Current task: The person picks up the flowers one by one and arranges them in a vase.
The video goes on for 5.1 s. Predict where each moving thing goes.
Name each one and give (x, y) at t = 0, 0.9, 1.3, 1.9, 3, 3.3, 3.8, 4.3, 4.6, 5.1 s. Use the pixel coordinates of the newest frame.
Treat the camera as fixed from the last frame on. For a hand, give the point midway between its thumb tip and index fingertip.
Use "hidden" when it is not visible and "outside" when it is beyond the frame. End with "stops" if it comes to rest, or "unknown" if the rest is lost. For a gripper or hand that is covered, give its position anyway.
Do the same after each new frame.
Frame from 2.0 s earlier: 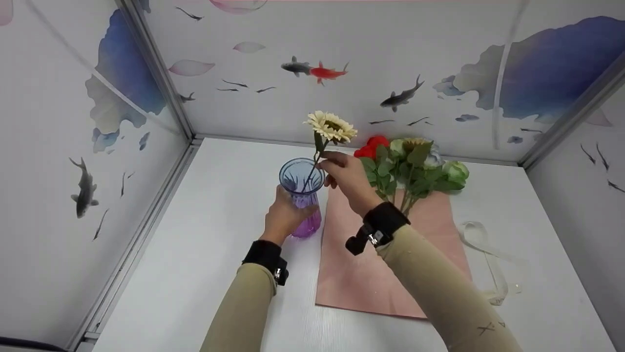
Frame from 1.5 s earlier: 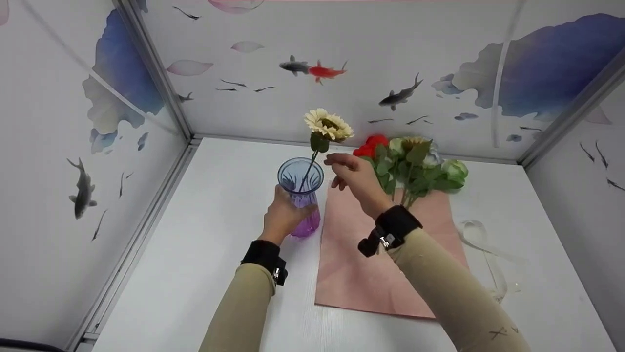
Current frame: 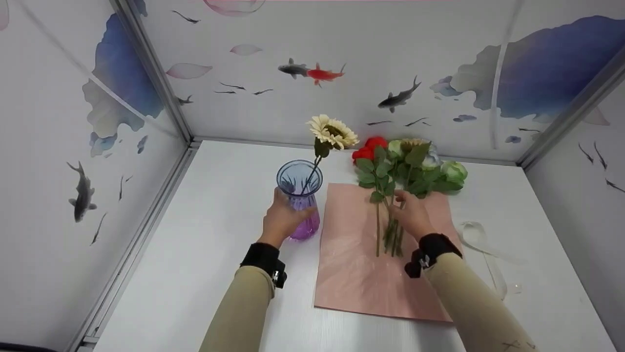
red rose: (377, 171) (377, 171) (377, 173) (377, 177) (373, 190) (372, 182) (376, 178) (385, 173) (397, 167) (410, 155)
right hand: (396, 199) (386, 217) (389, 218) (388, 215) (395, 221) (394, 214) (395, 213) (396, 206) (401, 202) (408, 192)

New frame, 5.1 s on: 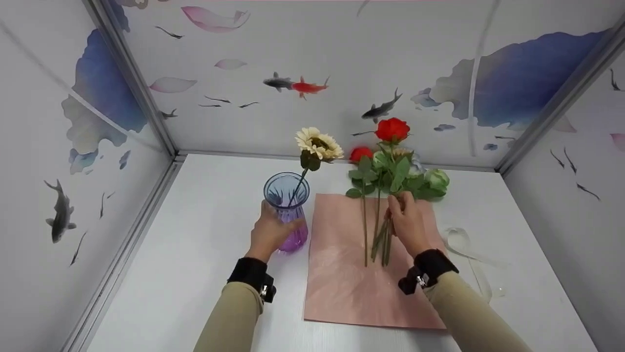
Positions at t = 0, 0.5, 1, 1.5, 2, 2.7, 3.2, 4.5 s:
red rose: (394, 165) (399, 156) (406, 157) (407, 158) (407, 160) (407, 161) (405, 160) (390, 163)
right hand: (393, 201) (394, 190) (392, 182) (387, 178) (383, 175) (382, 167) (380, 168) (355, 177)

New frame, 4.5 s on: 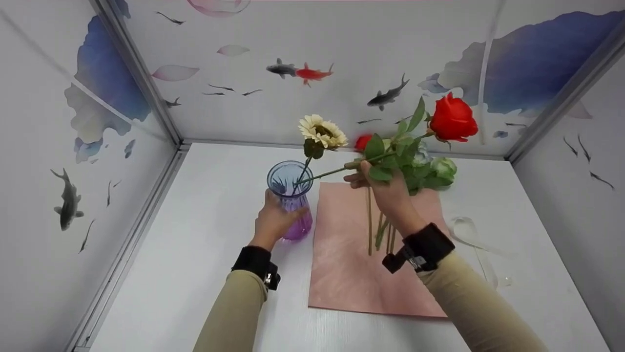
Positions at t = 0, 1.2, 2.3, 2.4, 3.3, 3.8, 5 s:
red rose: (395, 151) (355, 159) (339, 162) (338, 162) (335, 156) (331, 155) (328, 147)
right hand: (359, 165) (328, 181) (315, 185) (316, 184) (318, 181) (316, 182) (329, 185)

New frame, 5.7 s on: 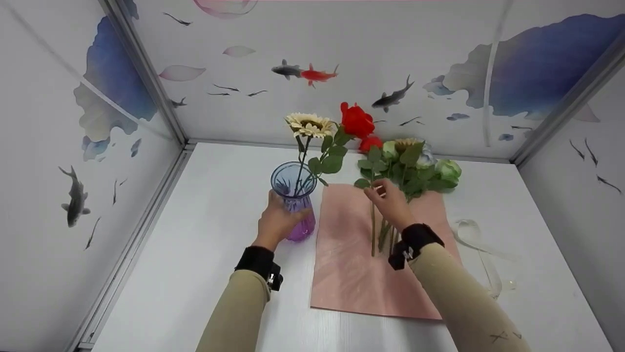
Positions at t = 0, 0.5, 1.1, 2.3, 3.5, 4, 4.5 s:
red rose: (372, 170) (372, 170) (372, 171) (364, 170) (357, 201) (398, 174) (437, 178)
right hand: (372, 189) (388, 200) (370, 218) (386, 213) (402, 247) (396, 227) (393, 217)

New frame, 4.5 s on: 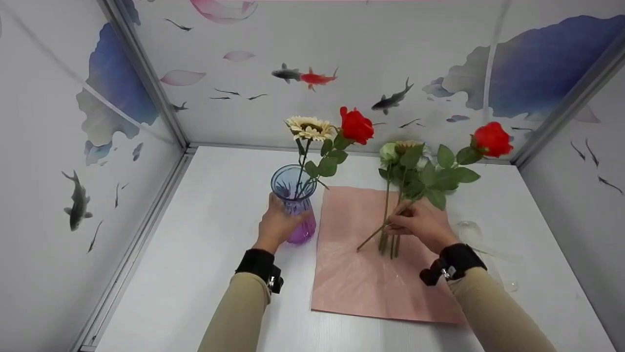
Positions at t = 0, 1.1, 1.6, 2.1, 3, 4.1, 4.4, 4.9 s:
red rose: (436, 180) (445, 178) (446, 170) (441, 161) (424, 150) (392, 144) (387, 144) (377, 143)
right hand: (393, 219) (386, 197) (385, 186) (377, 177) (353, 174) (330, 181) (326, 182) (321, 184)

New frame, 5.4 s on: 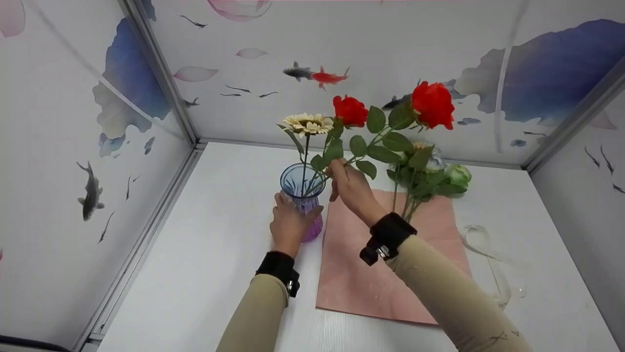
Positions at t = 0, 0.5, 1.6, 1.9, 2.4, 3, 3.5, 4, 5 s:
red rose: (378, 139) (360, 144) (346, 146) stops
right hand: (333, 172) (328, 182) (390, 207) (403, 211) (402, 222) (403, 225) (410, 226) (418, 223) (423, 221)

